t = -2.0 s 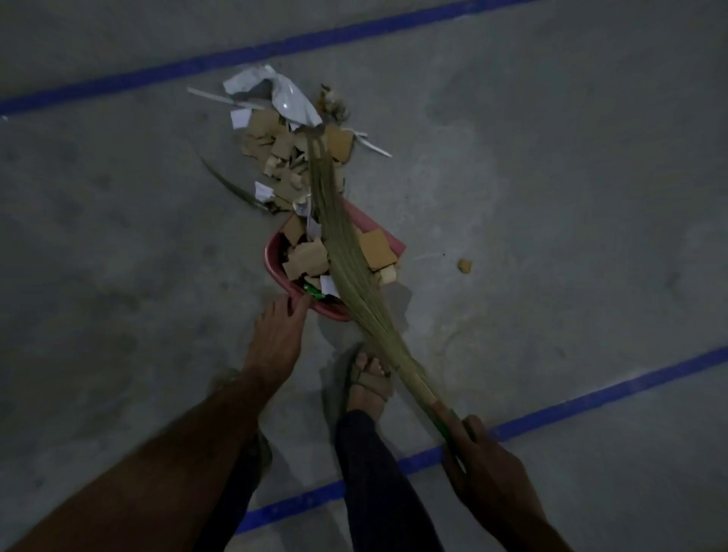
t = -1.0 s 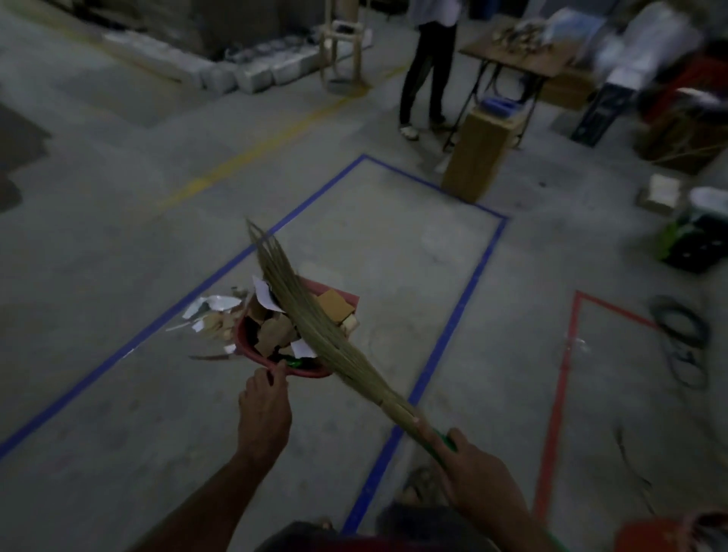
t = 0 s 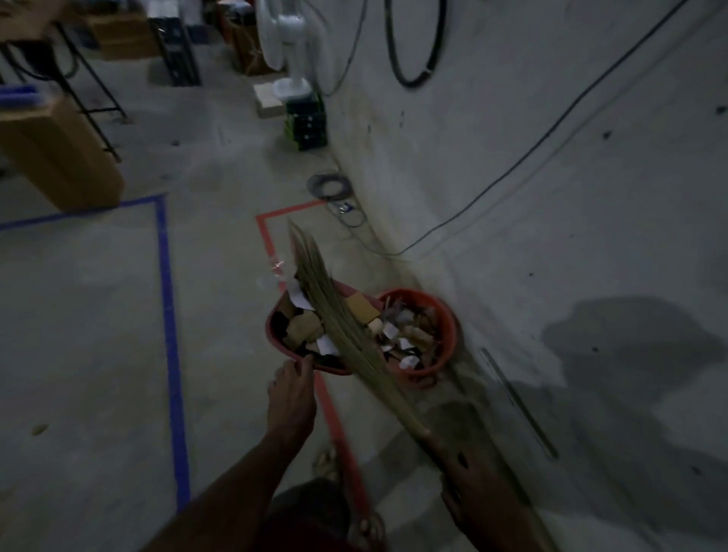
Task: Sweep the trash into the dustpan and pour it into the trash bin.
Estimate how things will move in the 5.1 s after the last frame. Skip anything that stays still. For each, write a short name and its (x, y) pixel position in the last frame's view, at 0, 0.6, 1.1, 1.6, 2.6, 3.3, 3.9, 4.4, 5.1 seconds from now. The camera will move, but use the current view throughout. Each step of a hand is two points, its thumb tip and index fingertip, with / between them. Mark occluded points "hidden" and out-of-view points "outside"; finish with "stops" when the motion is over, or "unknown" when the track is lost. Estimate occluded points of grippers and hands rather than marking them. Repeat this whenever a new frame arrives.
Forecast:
red plastic dustpan: (318, 328) (397, 314) (404, 308) (410, 303) outside outside outside outside outside
grass broom with green handle: (366, 362) (437, 339) (463, 332) (487, 325) (230, 400) outside outside outside outside
small bunch of cardboard and paper scraps: (318, 322) (405, 307) (427, 304) (447, 301) hidden hidden hidden hidden hidden
left hand: (303, 393)/(306, 368) (392, 346)/(394, 327) unknown
right hand: (449, 490)/(428, 432) (498, 453)/(478, 390) unknown

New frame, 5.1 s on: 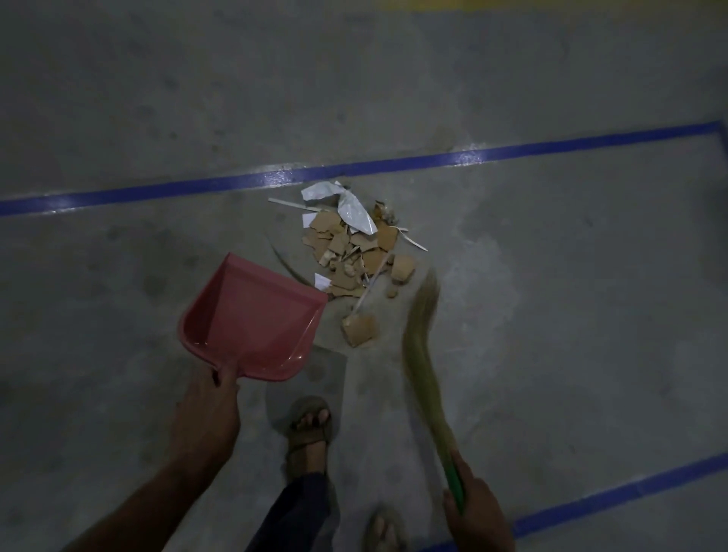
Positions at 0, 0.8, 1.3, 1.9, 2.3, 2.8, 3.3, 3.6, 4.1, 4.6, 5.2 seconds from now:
red plastic dustpan: (255, 319) (238, 336) (248, 322) (258, 292) (288, 300) (314, 283) (338, 284) (349, 278) (385, 291) outside hidden
grass broom with green handle: (425, 381) (416, 347) (397, 325) (375, 262) (400, 212) (405, 240) (382, 288) (393, 288) (498, 322) hidden hidden
pile of cardboard and paper scraps: (353, 250) (353, 250) (353, 250) (353, 250) (353, 250) (353, 250) (338, 277) (339, 266) (355, 244) (327, 379) outside
left hand: (228, 393)/(231, 365) (227, 417)/(223, 384) (242, 394)/(242, 388) (239, 350)/(240, 336) (254, 336)/(262, 325) (280, 312)/(286, 299) (324, 320)/(326, 299) (341, 346)/(341, 312) (364, 392)/(361, 360) outside unknown
right hand: (440, 489)/(454, 446) (497, 398)/(478, 374) (490, 395)/(472, 362) (453, 352)/(448, 311) (447, 285)/(444, 256) (469, 274)/(454, 256) (448, 356)/(435, 327) (466, 393)/(457, 350) outside/(633, 473) unknown

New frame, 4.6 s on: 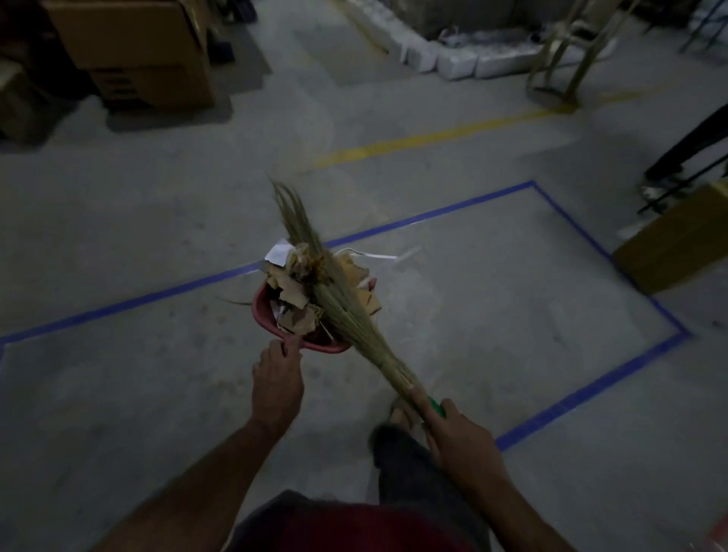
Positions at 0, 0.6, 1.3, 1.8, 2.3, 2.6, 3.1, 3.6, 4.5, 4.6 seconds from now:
red plastic dustpan: (309, 307) (369, 485) outside outside outside outside outside outside outside outside
grass broom with green handle: (353, 319) outside outside outside hidden hidden outside hidden outside outside
pile of cardboard and paper scraps: (309, 285) (359, 410) outside outside outside outside outside stops
left hand: (291, 360)/(291, 345) outside outside outside outside outside outside outside outside outside
right hand: (425, 436)/(414, 382) outside unknown

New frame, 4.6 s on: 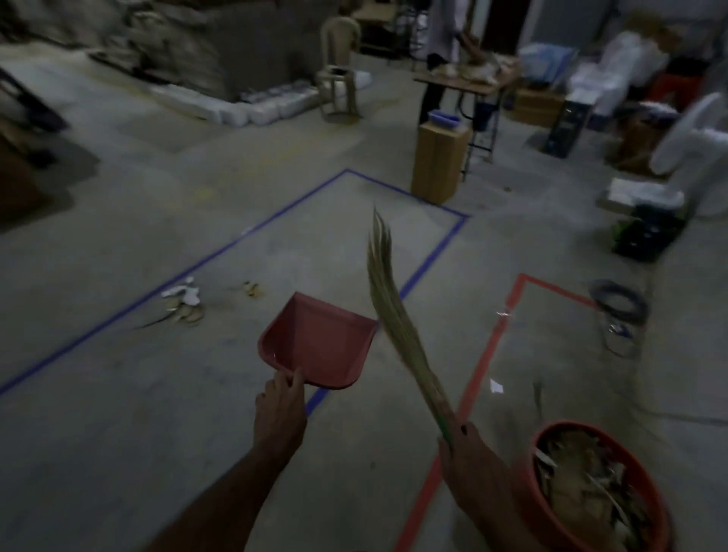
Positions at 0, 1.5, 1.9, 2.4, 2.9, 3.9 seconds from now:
red plastic dustpan: (318, 341) (109, 250) (143, 274) (134, 288) (108, 316) (139, 314)
grass broom with green handle: (404, 336) (202, 233) (234, 268) (207, 267) (148, 287) (183, 268)
left hand: (284, 422)/(293, 390) (107, 278)/(108, 271) (140, 293)/(138, 290) (138, 306)/(134, 301) (113, 332)/(109, 328) (133, 332)/(133, 327)
right hand: (439, 439)/(444, 410) (223, 249)/(223, 241) (246, 274)/(248, 273) (227, 275)/(226, 268) (175, 290)/(169, 286) (210, 276)/(203, 268)

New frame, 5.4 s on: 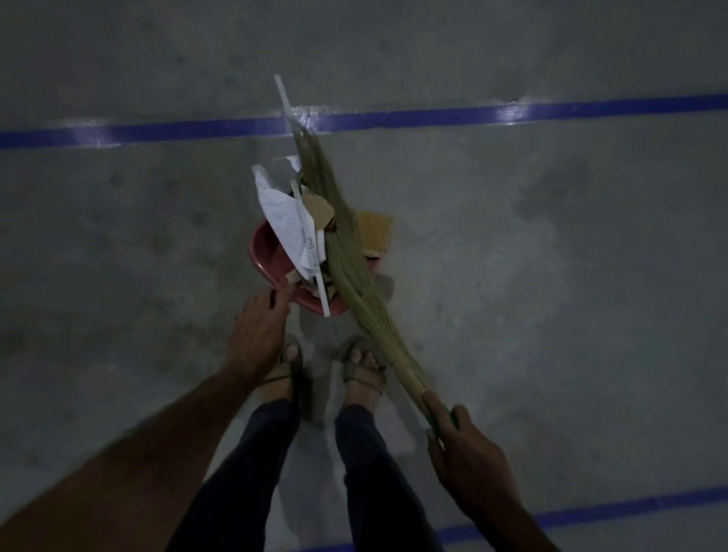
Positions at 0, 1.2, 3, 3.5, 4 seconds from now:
red plastic dustpan: (309, 264) hidden hidden outside outside

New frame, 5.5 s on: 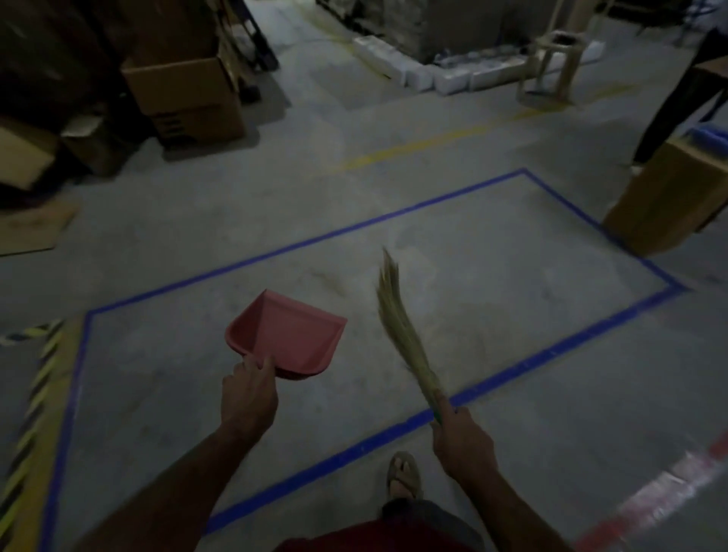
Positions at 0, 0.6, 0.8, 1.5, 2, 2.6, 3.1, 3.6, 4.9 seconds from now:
red plastic dustpan: (287, 333) (262, 236) (248, 229) (274, 256) (287, 277) (273, 267) (287, 261) (316, 282) (319, 288)
grass broom with green handle: (409, 344) (375, 270) (331, 262) (347, 265) (365, 282) (312, 265) (344, 265) (364, 245) (348, 282)
left hand: (252, 402)/(258, 381) (251, 275)/(250, 271) (244, 264)/(241, 258) (270, 278)/(267, 272) (285, 298)/(281, 291) (274, 289)/(270, 282) (279, 280)/(280, 274) (303, 298)/(306, 294) (312, 302)/(314, 298)
right hand: (437, 418)/(442, 390) (404, 311)/(401, 293) (364, 293)/(358, 279) (372, 277)/(369, 274) (395, 287)/(394, 288) (338, 277)/(333, 272) (354, 278)/(359, 276) (383, 268)/(380, 258) (381, 294)/(372, 286)

